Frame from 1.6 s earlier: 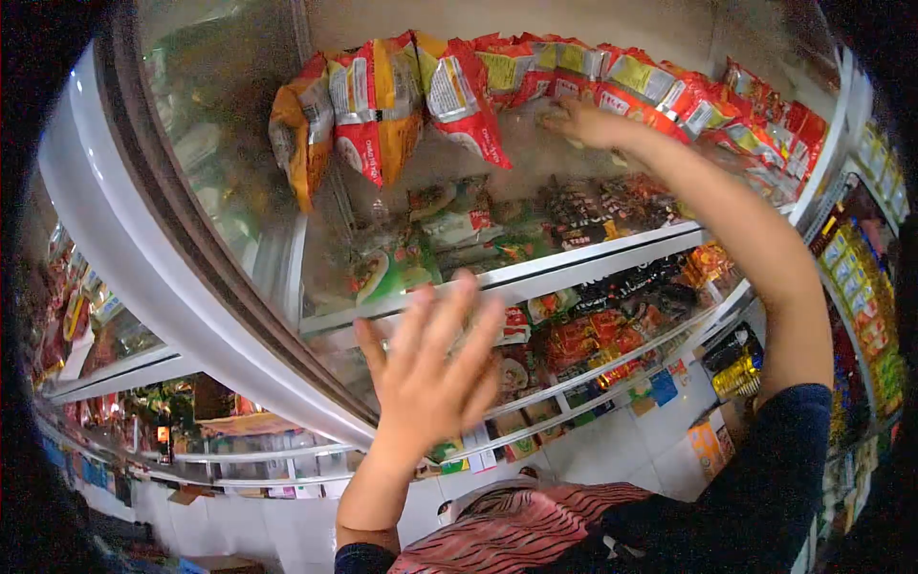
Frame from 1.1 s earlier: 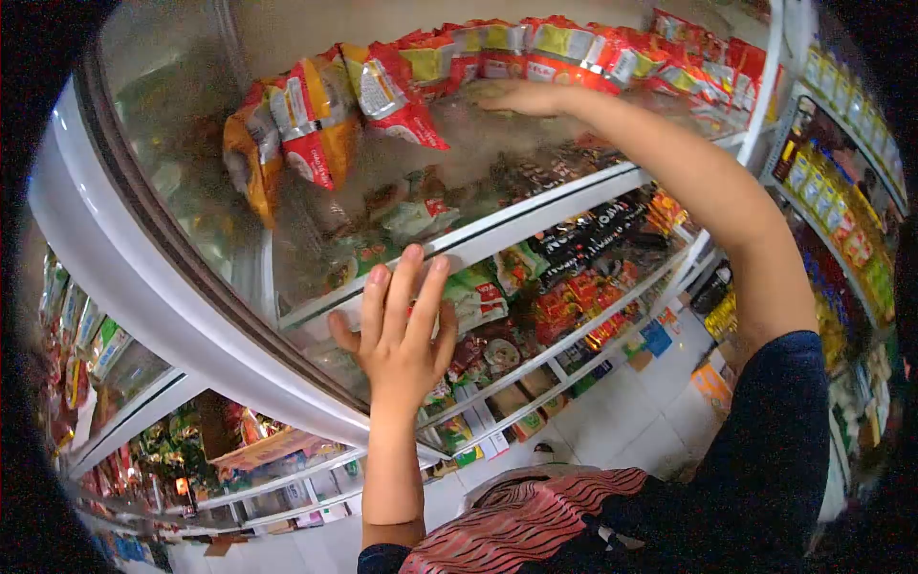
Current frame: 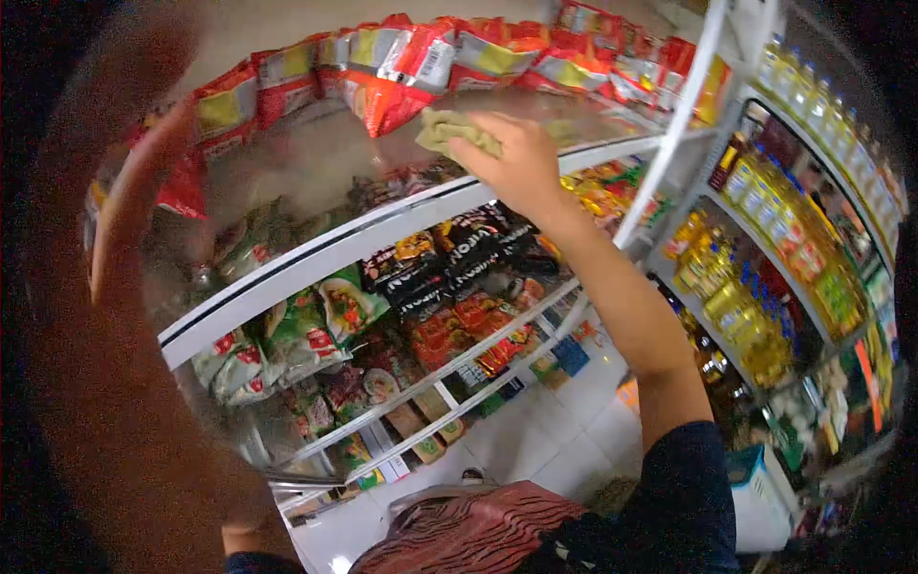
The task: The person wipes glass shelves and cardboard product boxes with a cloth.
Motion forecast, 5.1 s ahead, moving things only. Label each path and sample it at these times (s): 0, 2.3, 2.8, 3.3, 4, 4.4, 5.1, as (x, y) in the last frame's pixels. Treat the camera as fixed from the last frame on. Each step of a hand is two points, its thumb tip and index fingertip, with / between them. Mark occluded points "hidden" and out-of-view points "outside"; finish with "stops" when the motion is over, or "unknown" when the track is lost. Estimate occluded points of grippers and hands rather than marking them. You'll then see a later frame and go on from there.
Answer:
yellow-green cleaning cloth: (453, 133) hidden (629, 119) (653, 140) (507, 276) (448, 323) (432, 329)

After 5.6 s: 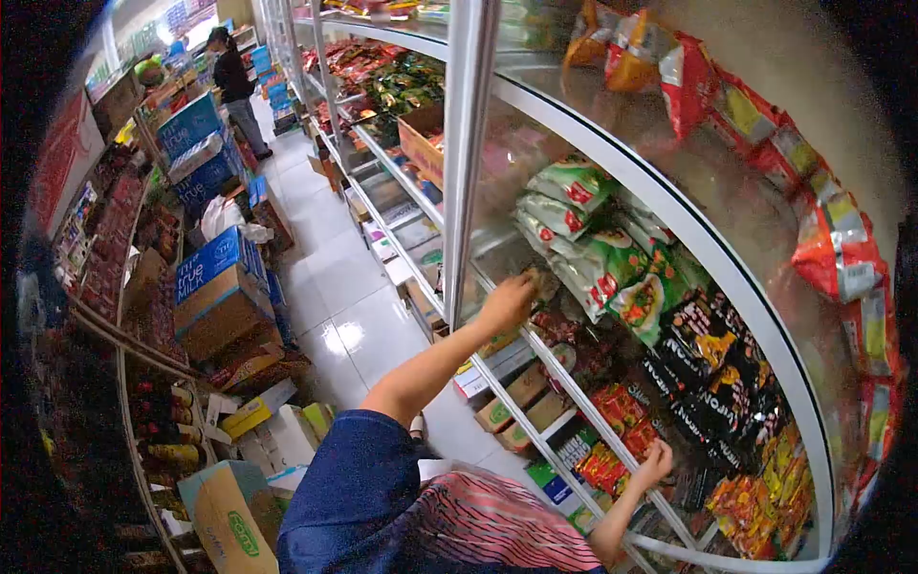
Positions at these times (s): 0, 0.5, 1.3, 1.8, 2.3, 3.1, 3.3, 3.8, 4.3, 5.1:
yellow-green cleaning cloth: (539, 284) (449, 293) (317, 305) (401, 198) (418, 198) (409, 170) (407, 168) (396, 169) (429, 175) (390, 152)
left hand: (529, 306)/(537, 286) (447, 339)/(453, 329) (309, 292)/(320, 291) (361, 225)/(368, 226) (366, 126)/(362, 110) (397, 147)/(399, 133) (396, 146)/(398, 133) (387, 135)/(386, 120) (401, 140)/(398, 125) (402, 150)/(406, 136)
right hand: (657, 442)/(655, 441) (654, 432)/(652, 430) (318, 315)/(310, 285) (399, 211)/(401, 187) (417, 211)/(422, 195) (404, 174)/(417, 168) (402, 172)/(410, 166) (390, 174)/(399, 169) (419, 181)/(426, 172) (387, 163)/(392, 154)

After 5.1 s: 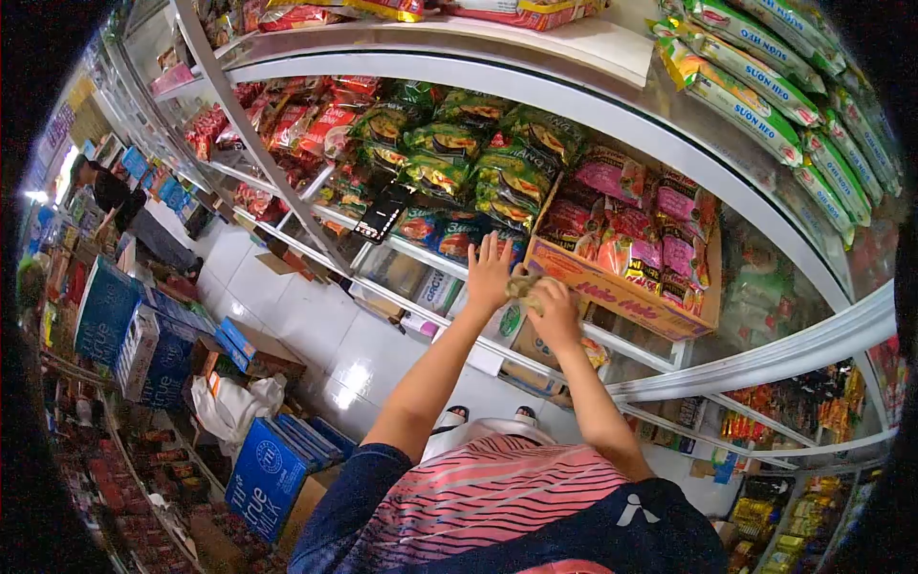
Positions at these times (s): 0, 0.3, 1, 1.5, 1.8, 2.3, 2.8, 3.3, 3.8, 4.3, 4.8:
yellow-green cleaning cloth: (525, 288) (634, 328) (631, 331) (580, 312) (642, 337) (556, 306) (506, 244) (560, 172) (803, 213) (840, 259) (833, 253)
left hand: (520, 266)/(508, 238) (521, 267)/(508, 239) (520, 280)/(509, 248) (519, 280)/(509, 249) (519, 281)/(509, 249) (562, 328)/(564, 309) (505, 257)/(505, 235) (551, 204)/(564, 165) (807, 239)/(807, 194) (835, 271)/(836, 251) (823, 268)/(839, 253)
right hand: (533, 309)/(537, 295) (626, 336)/(639, 329) (628, 331)/(639, 331) (575, 321)/(588, 312) (632, 340)/(646, 337) (592, 318)/(591, 306) (600, 366)/(598, 364) (838, 360)/(845, 351) (817, 328)/(823, 319) (807, 336)/(810, 339) (808, 342)/(812, 339)

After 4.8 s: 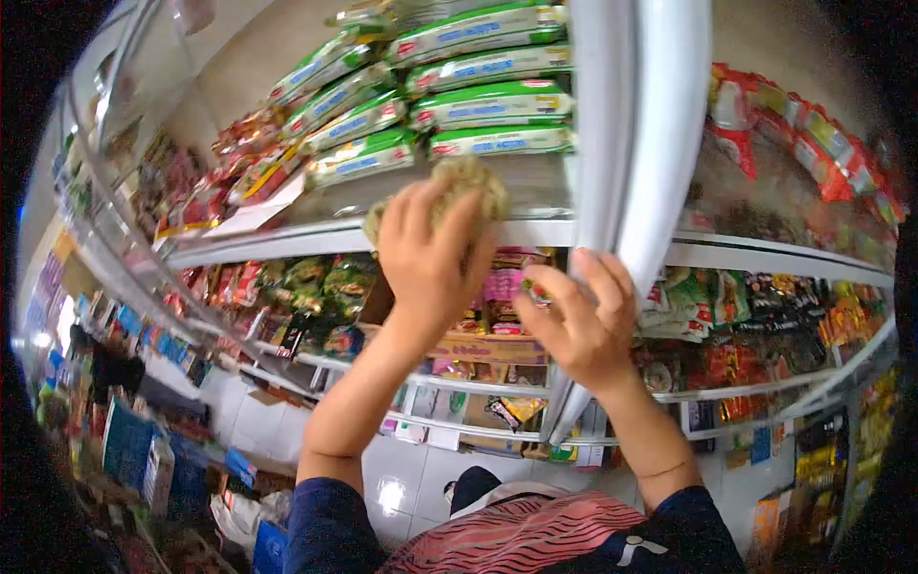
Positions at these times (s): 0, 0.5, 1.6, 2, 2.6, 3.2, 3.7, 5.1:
yellow-green cleaning cloth: (456, 198) hidden outside outside hidden hidden hidden hidden
left hand: (466, 221)/(463, 190) (389, 270)/(387, 249) outside outside unknown
right hand: (531, 306)/(532, 301) (545, 293)/(557, 296) outside unknown

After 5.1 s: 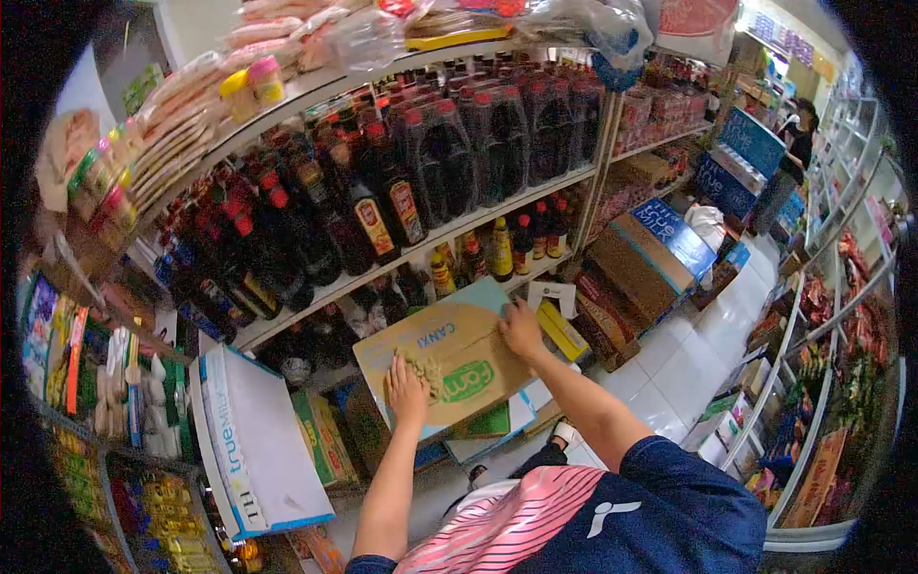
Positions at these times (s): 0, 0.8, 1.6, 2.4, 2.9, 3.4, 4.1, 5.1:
yellow-green cleaning cloth: (419, 379) (493, 356) (472, 374) (447, 372) (512, 358) (384, 397) (391, 393) (490, 369)
left hand: (422, 378)/(408, 359) (512, 364)/(495, 346) (491, 382)/(474, 363) (463, 376)/(450, 358) (517, 361)/(505, 346) (407, 398)/(389, 390) (416, 388)/(402, 385) (503, 365)/(492, 359)
right hand: (493, 322)/(504, 308) (523, 307)/(528, 324) (521, 311)/(523, 329) (519, 313)/(522, 331) (520, 311)/(523, 326) stops

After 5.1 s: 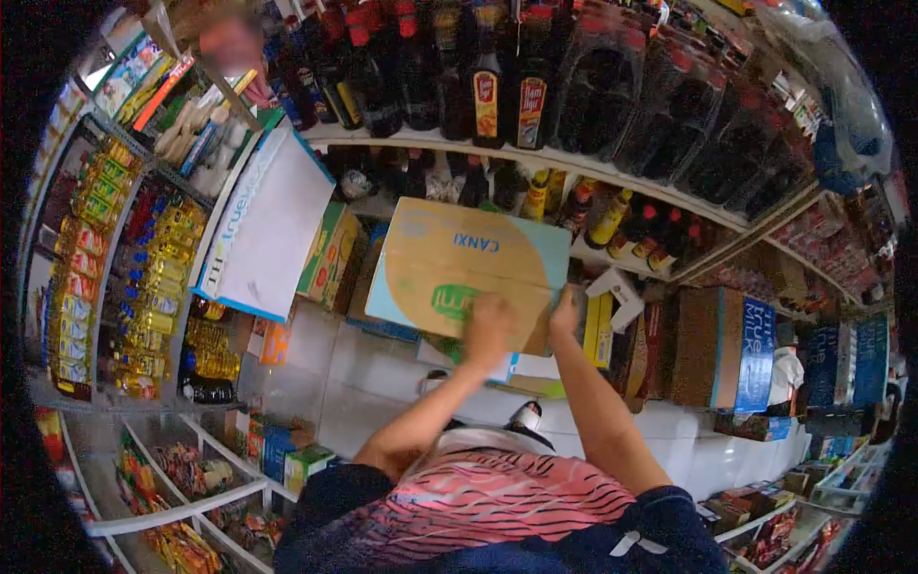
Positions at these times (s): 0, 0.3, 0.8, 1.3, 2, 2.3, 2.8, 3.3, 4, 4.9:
yellow-green cleaning cloth: (492, 313) (467, 301) (455, 249) (496, 220) (456, 278) (440, 300) (418, 335) (516, 360) (516, 311) (546, 343)
left hand: (504, 320)/(501, 306) (480, 310)/(477, 295) (471, 256)/(467, 240) (513, 230)/(506, 216) (390, 214)/(404, 215) (373, 272)/(385, 271) (409, 309)/(425, 305) (521, 335)/(537, 341) (523, 318)/(521, 300) (474, 255)/(459, 230)
right hand: (563, 284)/(563, 295) (564, 284)/(561, 298) (567, 287)/(565, 300) (565, 289)/(565, 300) (565, 298)/(561, 306) (570, 297)/(560, 307) (569, 294)/(560, 303) (569, 295)/(560, 305) (568, 290)/(562, 300) (540, 355)/(551, 329)

